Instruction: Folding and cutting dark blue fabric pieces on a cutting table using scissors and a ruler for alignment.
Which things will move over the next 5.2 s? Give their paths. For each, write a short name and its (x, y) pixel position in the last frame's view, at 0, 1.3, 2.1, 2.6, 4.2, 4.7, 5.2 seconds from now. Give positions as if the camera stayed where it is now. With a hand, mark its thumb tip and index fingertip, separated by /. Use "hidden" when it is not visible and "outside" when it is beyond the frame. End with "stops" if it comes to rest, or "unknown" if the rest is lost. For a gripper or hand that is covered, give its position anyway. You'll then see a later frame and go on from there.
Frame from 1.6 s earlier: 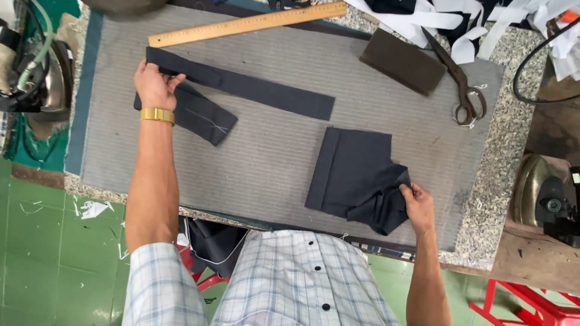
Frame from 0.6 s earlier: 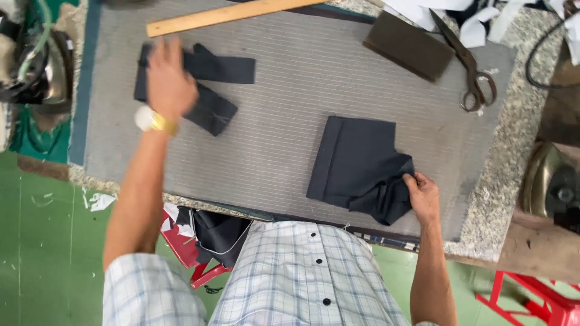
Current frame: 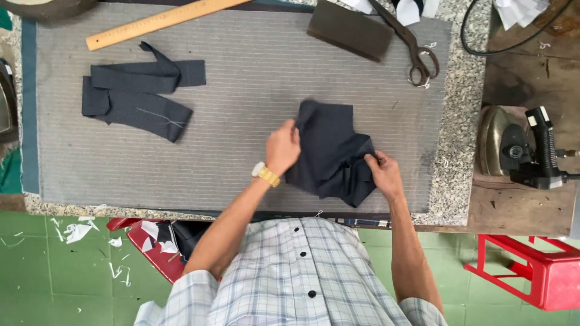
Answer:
large dark blue fabric piece with tapered ends: (332, 152) (280, 122) (319, 123) (304, 54) (304, 125) (358, 142) (353, 143)
left hand: (297, 131)/(296, 127) (249, 145)/(215, 131) (235, 143)/(223, 114) (94, 75)/(102, 25) (220, 139)/(223, 130) (296, 172)/(307, 167) (251, 146)/(263, 137)
right hand: (369, 157)/(365, 158) (305, 141)/(310, 140) outside outside (542, 196)/(515, 190) unknown

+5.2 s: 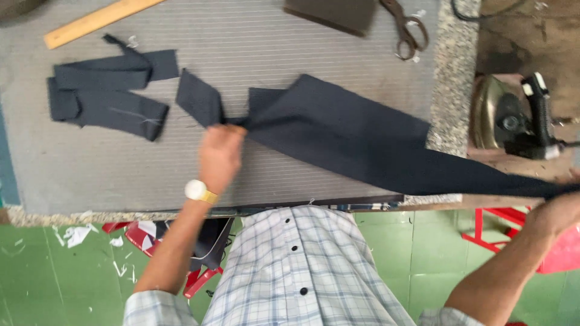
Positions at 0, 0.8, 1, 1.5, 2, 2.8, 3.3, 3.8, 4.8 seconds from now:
large dark blue fabric piece with tapered ends: (340, 131) (269, 84) (254, 93) (253, 94) (252, 96) (251, 97) (268, 109) (282, 109) (315, 127)
left hand: (233, 143)/(244, 132) (141, 89)/(152, 83) (152, 102)/(160, 97) (149, 108)/(156, 101) (145, 111)/(148, 108) (148, 120)/(151, 114) (177, 135)/(181, 134) (185, 143)/(188, 137) (170, 137)/(158, 140)
right hand: outside/(579, 172) (479, 161)/(460, 160) (460, 165)/(441, 160) (448, 180)/(451, 177) (441, 182)/(446, 191) (437, 193)/(437, 202) (469, 189)/(470, 199) (471, 186)/(470, 188) (544, 193)/(537, 188)

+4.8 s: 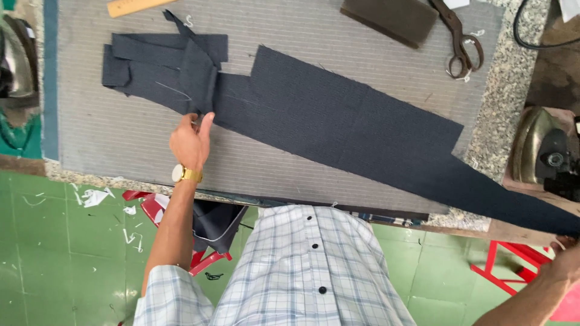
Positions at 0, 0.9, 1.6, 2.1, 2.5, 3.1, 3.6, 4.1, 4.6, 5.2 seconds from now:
large dark blue fabric piece with tapered ends: (352, 129) (348, 128) (361, 137) (360, 172) (306, 134) (226, 74) (221, 54) (225, 52) stops
large tailor's scissors: (454, 31) (454, 31) (454, 31) (454, 31) (454, 31) (454, 31) (454, 31) (453, 31) (448, 140) (393, 170)
left hand: (211, 115)/(198, 117) (183, 105)/(175, 106) (238, 113)/(246, 108) (282, 152)/(288, 127) (184, 137)/(187, 125) (229, 24)/(211, 14) (292, 57)/(292, 40) (355, 142)/(361, 119) stops
right hand: outside/(574, 228) (577, 235)/(571, 230) (460, 165)/(473, 145) (300, 129)/(299, 133) (327, 95)/(335, 92) (370, 121)/(371, 124) (436, 79)/(448, 61) (451, 78)/(454, 58) (437, 164)/(431, 175) (388, 196)/(389, 188)

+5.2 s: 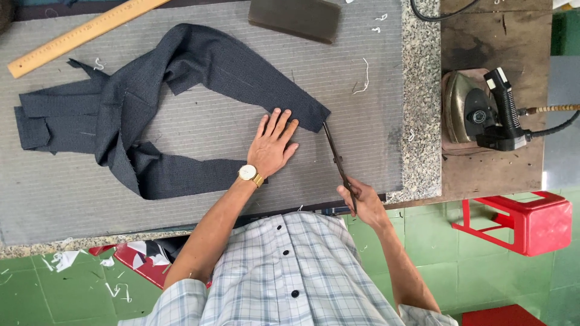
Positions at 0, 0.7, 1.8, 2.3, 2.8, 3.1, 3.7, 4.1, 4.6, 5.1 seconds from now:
large dark blue fabric piece with tapered ends: (136, 91) (136, 91) (136, 91) (136, 91) (136, 91) (136, 91) (136, 91) (136, 91) (123, 105) (137, 113)
large tailor's scissors: (338, 163) (340, 160) (339, 148) (340, 171) (333, 165) (332, 163) (323, 155) (313, 138) (350, 132) (348, 136)
left hand: (298, 144)/(298, 121) (299, 144)/(299, 120) (298, 145)/(297, 122) (298, 145)/(297, 121) (298, 145)/(295, 121) (298, 144)/(295, 121) (299, 145)/(296, 122) (296, 139)/(295, 120) (262, 90)/(260, 91) (151, 123)/(150, 119)
right hand: (340, 188)/(342, 180) (339, 184)/(345, 175) (339, 175)/(341, 166) (345, 196)/(342, 200) (333, 187)/(333, 182) (334, 190)/(334, 185) (321, 176)/(322, 175) (310, 160)/(311, 163) (349, 152)/(340, 152) (348, 156)/(340, 152)

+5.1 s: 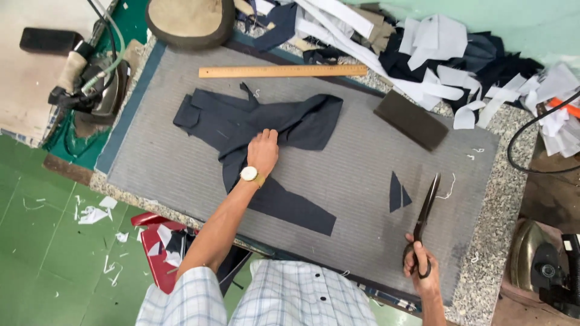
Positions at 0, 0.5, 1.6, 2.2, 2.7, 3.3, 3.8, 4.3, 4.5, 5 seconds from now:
long narrow dark blue fabric strip: (225, 102) (225, 102) (225, 102) (259, 112) (257, 97) (302, 54) (302, 54) hidden hidden hidden
folded dark blue fabric piece with chalk marks: (204, 125) (204, 125) (213, 127) (214, 123) (209, 116) (256, 69) stops
large dark blue fabric piece with tapered ends: (267, 131) (287, 49) (289, 30) stops
large tailor's scissors: (421, 225) (422, 228) (422, 225) (422, 227) (423, 226) (430, 220) (431, 222) (420, 223) (391, 242) (355, 232)
small oblong dark blue fabric piece: (395, 192) (395, 192) (395, 192) (395, 192) (395, 192) (395, 192) (392, 193) (354, 189) stops
left hand: (271, 142)/(273, 139) (267, 19)/(272, 20) (242, 154)/(239, 148) (253, 128)/(251, 126) (249, 106)/(249, 100) (336, 96)/(337, 93) (391, 183)/(391, 178) (333, 202)/(331, 198) (318, 200)/(316, 197) (318, 195)/(316, 194)
right hand: (416, 242)/(405, 235) (417, 245)/(405, 237) (418, 241)/(407, 234) (417, 242)/(406, 236) (416, 242)/(404, 242) (421, 239)/(408, 237) (424, 238)/(412, 233) (407, 247)/(400, 240) (397, 262)/(385, 281) (357, 257)/(350, 252)

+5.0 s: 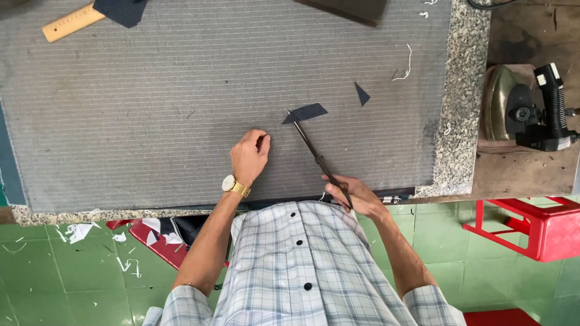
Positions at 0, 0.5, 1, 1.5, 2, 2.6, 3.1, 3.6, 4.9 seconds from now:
large tailor's scissors: (320, 161) (320, 162) (345, 171) (341, 160) (419, 185) (497, 212) (511, 217) (472, 147) (384, 119)
small oblong dark blue fabric piece: (306, 112) (306, 112) (306, 112) (306, 112) (306, 112) (306, 112) (306, 112) (306, 112) (301, 135)
left hand: (268, 137)/(266, 136) (268, 136)/(266, 135) (284, 126)/(281, 120) (286, 125)/(284, 125) (364, 111)/(361, 110) (440, 106)/(440, 89) (462, 72)/(458, 38) (390, 160)/(385, 139) (293, 136)/(292, 141)
right hand: (328, 186)/(322, 182) (324, 190)/(324, 180) (348, 194)/(342, 198) (338, 187)/(337, 183) (410, 207)/(399, 202) (486, 232)/(470, 220) (502, 242)/(487, 229) (465, 177)/(458, 169) (383, 149)/(395, 137)

